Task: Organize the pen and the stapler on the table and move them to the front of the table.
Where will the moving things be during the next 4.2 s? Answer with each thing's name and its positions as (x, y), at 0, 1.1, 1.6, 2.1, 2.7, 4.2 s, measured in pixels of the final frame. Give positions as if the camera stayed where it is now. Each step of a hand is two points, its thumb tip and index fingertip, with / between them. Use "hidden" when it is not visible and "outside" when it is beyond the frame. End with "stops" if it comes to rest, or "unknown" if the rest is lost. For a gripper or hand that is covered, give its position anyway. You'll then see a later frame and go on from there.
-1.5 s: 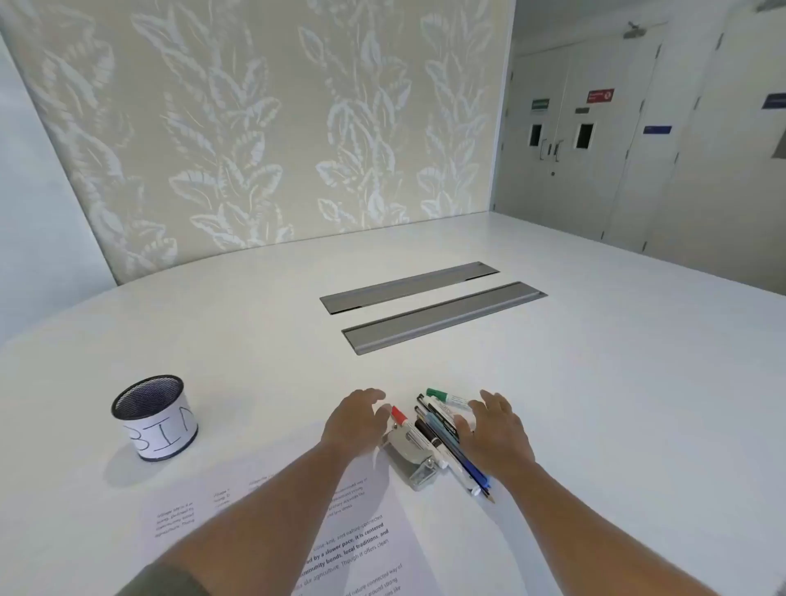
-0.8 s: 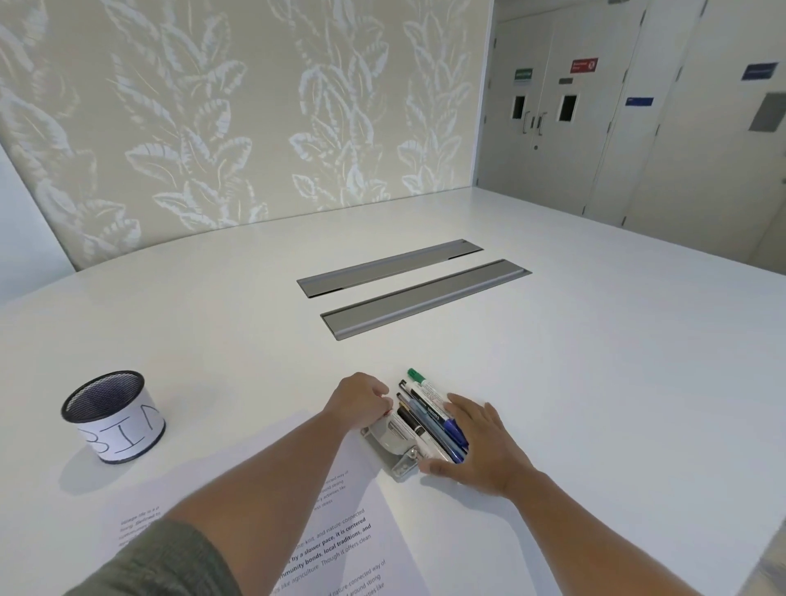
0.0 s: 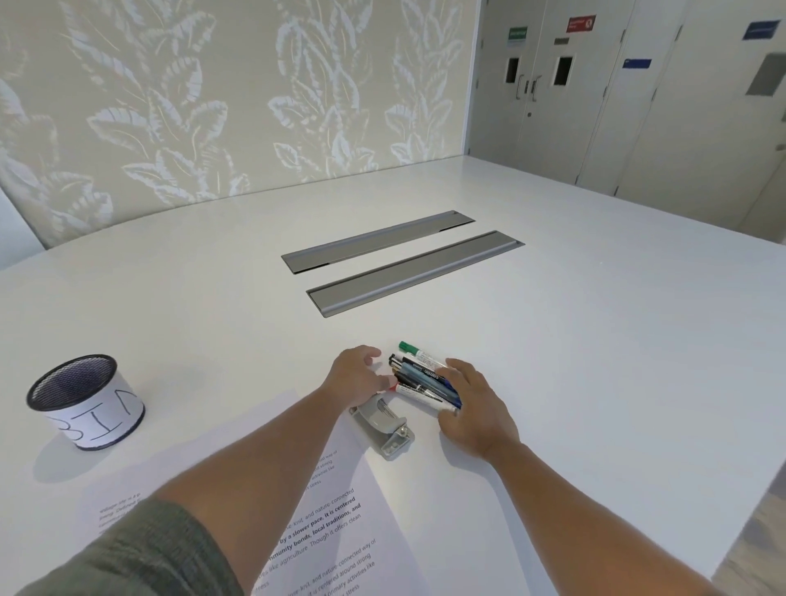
bunch of pens and markers: (424, 376) (424, 336) (427, 313) (426, 313) (423, 314) (426, 328)
left hand: (395, 378)/(378, 353) (419, 353)/(398, 336) (422, 328)/(408, 311) (417, 324)/(401, 298) (410, 331)/(393, 305) (361, 386)/(367, 380)
right hand: (447, 410)/(437, 369) (420, 349)/(433, 336) (425, 325)/(438, 316) (432, 319)/(444, 313) (429, 324)/(444, 315) (389, 377)/(392, 371)

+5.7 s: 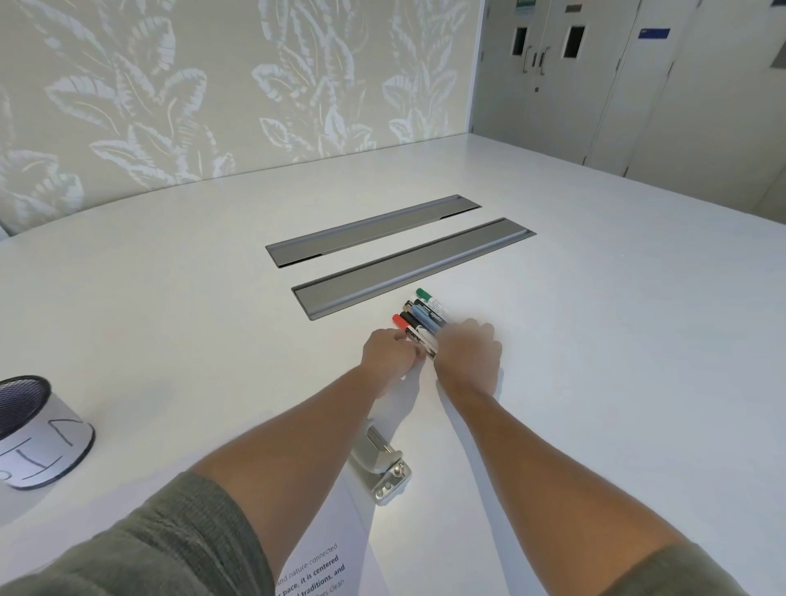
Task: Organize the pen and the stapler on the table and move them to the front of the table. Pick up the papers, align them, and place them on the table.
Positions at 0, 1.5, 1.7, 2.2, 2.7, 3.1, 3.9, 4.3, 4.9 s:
bunch of pens and markers: (425, 320) (437, 333) stops
grey metal hole punch (stapler): (379, 463) (374, 460) (373, 458) (346, 405) (290, 347) (275, 339) (267, 358) stops
stack of printed papers: (313, 547) (313, 547) (313, 547) (313, 547) (313, 547) (313, 547) (313, 547) (313, 547) (260, 538)
left hand: (410, 359)/(413, 348) (345, 444)/(369, 407) (343, 444)/(363, 420) (318, 393)/(327, 379) (258, 346)/(255, 336) (250, 345)/(245, 340) (258, 364)/(229, 357) (245, 400)/(232, 397) (131, 474)/(143, 452)
right hand: (454, 338)/(448, 342) (344, 436)/(373, 426) (351, 493)/(371, 430) (356, 442)/(363, 408) (320, 350)/(320, 341) (307, 338)/(299, 336) (300, 357)/(316, 340) (273, 435)/(307, 391) (291, 458)/(305, 426)

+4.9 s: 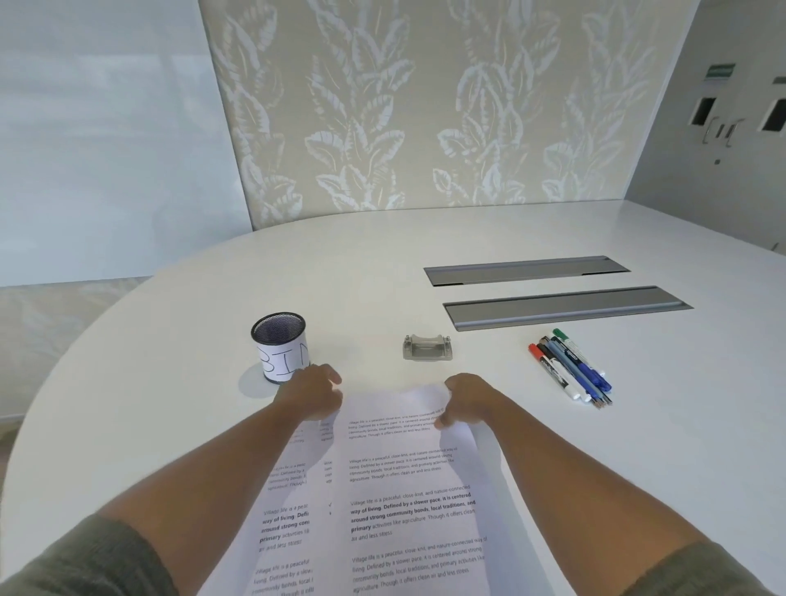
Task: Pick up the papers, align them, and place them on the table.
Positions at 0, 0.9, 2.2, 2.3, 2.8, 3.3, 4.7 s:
stack of printed papers: (387, 485) (398, 486) (397, 471) (398, 469) (391, 474) (377, 459) (408, 327)
left hand: (335, 393)/(339, 383) (330, 426)/(327, 393) (336, 380)/(339, 375) (321, 374)/(322, 374) (302, 436)/(276, 407) (304, 380)/(313, 387) (381, 334)/(376, 322)
right hand: (437, 422)/(449, 404) (446, 421)/(447, 410) (438, 399)/(443, 389) (439, 397)/(447, 383) (433, 401)/(431, 386) (426, 393)/(432, 385) (457, 338)/(469, 324)

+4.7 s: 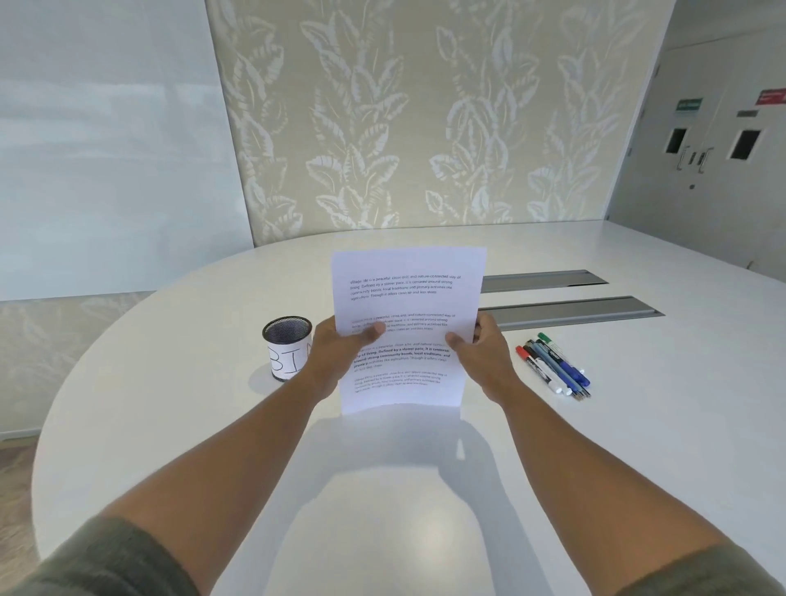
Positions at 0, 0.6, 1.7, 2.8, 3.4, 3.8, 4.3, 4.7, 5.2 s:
stack of printed papers: (405, 329) (406, 332) (432, 290) (410, 350) (411, 359) (408, 345) (426, 332) (445, 335) (468, 366)
left hand: (384, 328)/(379, 318) (384, 365)/(379, 353) (395, 342)/(386, 326) (362, 360)/(354, 347) (361, 376)/(355, 369) (359, 357)/(355, 353) (386, 348)/(377, 352) (392, 356)/(386, 359) (410, 359)/(412, 357)
right hand: (450, 334)/(461, 321) (449, 361)/(456, 350) (438, 355)/(446, 333) (472, 374)/(480, 367) (475, 403)/(480, 392) (480, 377)/(494, 372) (459, 368)/(466, 357) (477, 376)/(480, 357) (523, 387)/(511, 365)

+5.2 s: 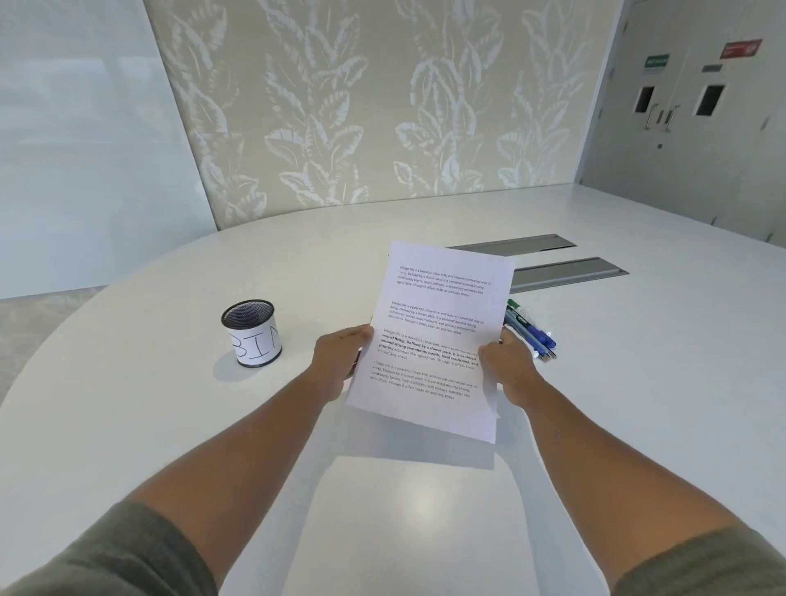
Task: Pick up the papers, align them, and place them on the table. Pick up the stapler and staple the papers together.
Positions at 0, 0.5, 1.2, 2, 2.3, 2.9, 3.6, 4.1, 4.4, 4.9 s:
grey metal hole punch (stapler): hidden (391, 321) (392, 320) (378, 338) (361, 353) (339, 375) (334, 388) (339, 389) stops
stack of printed papers: (434, 337) (464, 349) (461, 346) (457, 346) (444, 352) (407, 365) (402, 383) (406, 387) (406, 391) (405, 404)
left hand: (374, 334)/(377, 332) (389, 343)/(391, 341) (392, 311)/(397, 321) (362, 333)/(366, 340) (341, 349)/(347, 351) (326, 366)/(323, 360) (323, 382)/(321, 384) (329, 383)/(328, 388) (328, 386)/(329, 392) (334, 381)/(331, 394)
right hand: (488, 354)/(476, 333) (516, 358)/(507, 353) (509, 355)/(503, 348) (504, 355)/(501, 351) (493, 356)/(487, 352) (454, 356)/(449, 353) (449, 370)/(444, 368) (452, 374)/(447, 371) (450, 375)/(447, 372) (456, 370)/(460, 373)

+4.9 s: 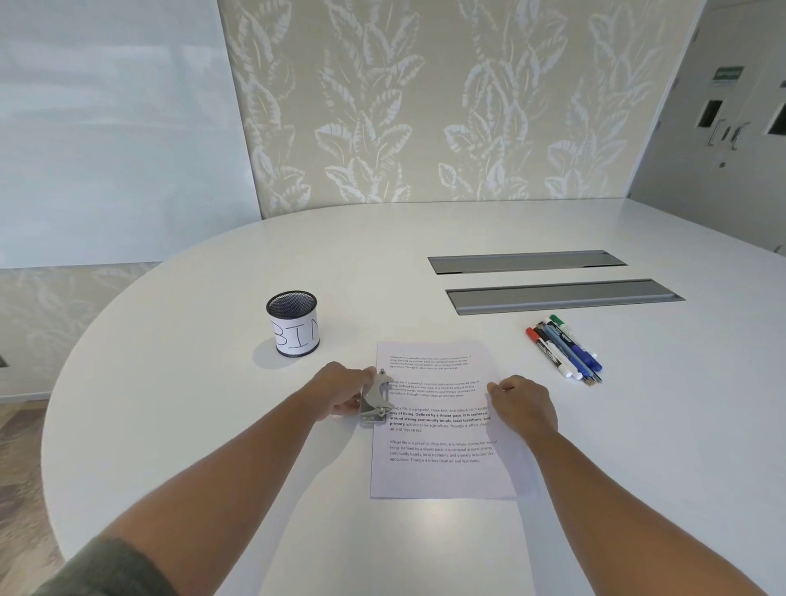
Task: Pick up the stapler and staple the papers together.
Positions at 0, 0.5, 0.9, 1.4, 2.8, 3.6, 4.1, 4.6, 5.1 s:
stack of printed papers: (440, 412) (437, 412) (437, 412) (437, 412) (437, 412) (437, 412) (454, 421) (463, 413) (463, 372)
left hand: (371, 380)/(366, 393) (378, 380)/(367, 397) (377, 387)/(365, 397) (375, 394)/(364, 397) (385, 369)/(365, 396) (365, 427)/(366, 436) (401, 442)/(397, 442) (417, 404)/(413, 414) (409, 373)/(395, 386)
right hand: (494, 384)/(498, 387) (475, 385)/(498, 382) (453, 400)/(469, 385) (452, 402)/(464, 387) (453, 401)/(463, 387) (462, 408)/(477, 396) (480, 414)/(493, 402) (490, 411)/(514, 389) (513, 383)/(518, 370)

